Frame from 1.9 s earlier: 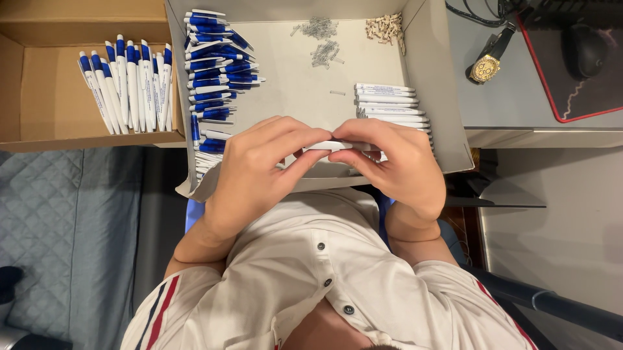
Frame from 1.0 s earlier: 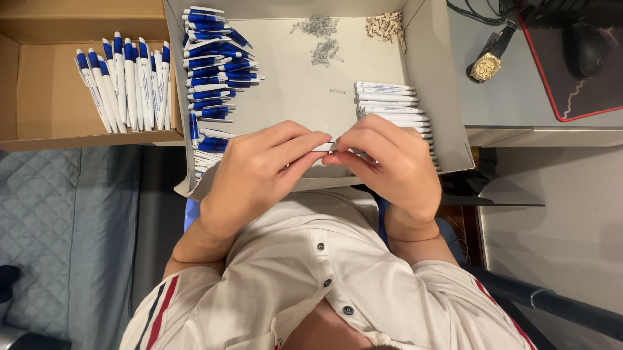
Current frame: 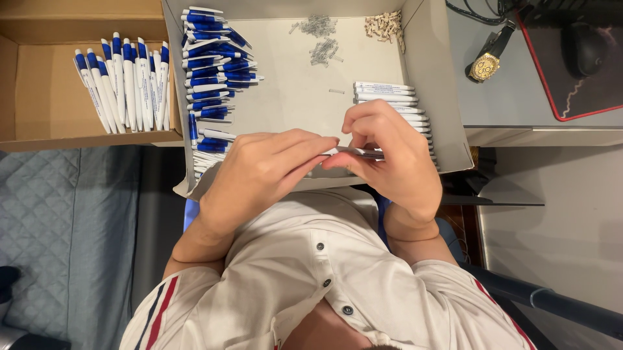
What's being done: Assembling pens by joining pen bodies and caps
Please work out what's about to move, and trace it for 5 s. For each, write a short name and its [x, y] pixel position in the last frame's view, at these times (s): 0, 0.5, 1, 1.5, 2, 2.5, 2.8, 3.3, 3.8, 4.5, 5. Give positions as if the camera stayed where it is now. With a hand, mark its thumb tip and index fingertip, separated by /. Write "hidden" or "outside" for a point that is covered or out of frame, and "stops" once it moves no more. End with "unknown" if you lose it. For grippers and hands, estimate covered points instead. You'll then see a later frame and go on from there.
white pen with blue cap: [332, 152] [332, 152] [333, 149] [336, 129] [335, 132] [335, 135] [333, 137] [333, 140] [333, 145] [333, 155] [333, 130]
left hand: [323, 154]/[331, 144] [326, 155]/[330, 147] [324, 150]/[329, 144] [296, 129]/[304, 125] [301, 137]/[321, 120] [309, 141]/[322, 119] [310, 144]/[321, 122] [312, 146]/[322, 127] [314, 150]/[322, 132] [321, 159]/[325, 141] [306, 136]/[312, 123]
right hand: [328, 161]/[354, 141] [325, 166]/[356, 144] [325, 168]/[341, 139] [390, 122]/[374, 124] [378, 131]/[370, 126] [381, 138]/[370, 136] [379, 141]/[369, 140] [376, 141]/[372, 145] [378, 146]/[386, 155] [385, 150]/[410, 172] [368, 146]/[380, 120]

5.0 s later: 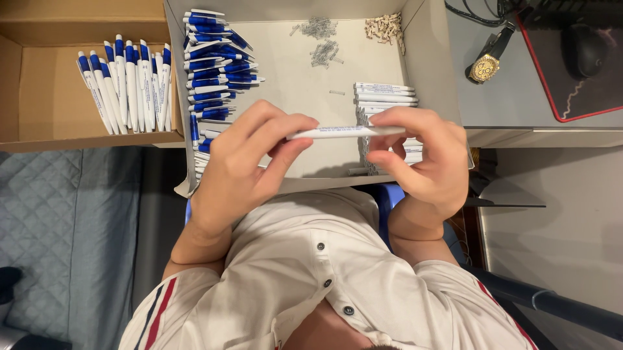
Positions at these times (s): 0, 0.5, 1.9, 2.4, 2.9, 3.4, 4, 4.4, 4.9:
white pen with blue cap: [333, 132] [333, 138] [335, 142] [337, 138] [337, 138] [339, 142] [343, 133] [347, 129] [345, 127]
left hand: [307, 138]/[312, 125] [307, 139]/[318, 129] [311, 134]/[311, 146] [306, 132]/[313, 128] [306, 141]/[320, 113] [295, 145]/[327, 115] [306, 142]/[318, 114] [302, 134]/[304, 119] [299, 132]/[296, 115]
right hand: [368, 148]/[380, 122] [379, 129]/[376, 126] [370, 144]/[383, 118] [375, 137]/[378, 133] [385, 134]/[378, 147] [402, 137]/[392, 167] [402, 134]/[391, 143] [397, 115]/[398, 112] [389, 113]/[393, 113]

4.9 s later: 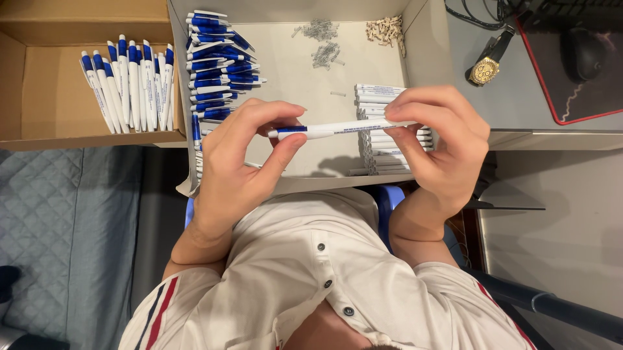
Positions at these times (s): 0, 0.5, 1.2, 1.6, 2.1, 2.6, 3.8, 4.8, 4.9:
white pen with blue cap: [345, 127] [342, 127] [340, 130] [339, 132] [344, 140] [344, 129] [337, 131] [78, 80] [62, 78]
left hand: [300, 132]/[297, 115] [303, 135]/[296, 116] [303, 135]/[300, 122] [305, 136]/[301, 124] [309, 140]/[307, 130] [311, 142]/[306, 123] [301, 136]/[299, 124] outside [4, 60]/[36, 57]
right hand: [388, 113]/[393, 114] [387, 113]/[391, 114] [383, 123]/[378, 117] [393, 129]/[383, 130] [407, 138]/[407, 161] [392, 124]/[388, 119] [379, 126]/[377, 124] [370, 128]/[363, 124] [370, 127]/[361, 124]

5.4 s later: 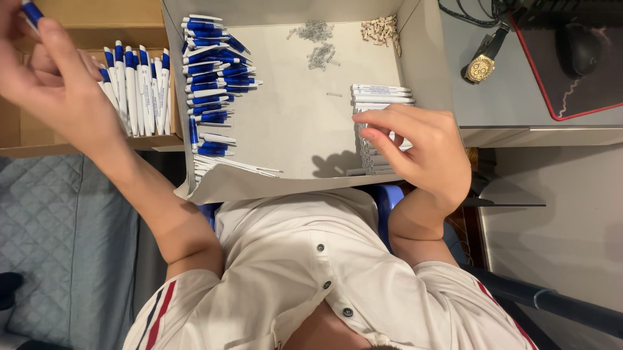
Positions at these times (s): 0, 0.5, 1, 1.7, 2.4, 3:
white pen with blue cap: [60, 56] [91, 54] [112, 76] [114, 81] hidden hidden
left hand: [45, 22]/outside [93, 55]/outside [124, 58]/[107, 38] [138, 55]/[117, 41] [159, 63]/[189, 60] [263, 127]/[271, 123]
right hand: [367, 125]/[358, 126] [364, 127]/[357, 126] [361, 129]/[355, 126] [389, 127]/[366, 130] [381, 124]/[360, 131] [377, 130]/[361, 140]

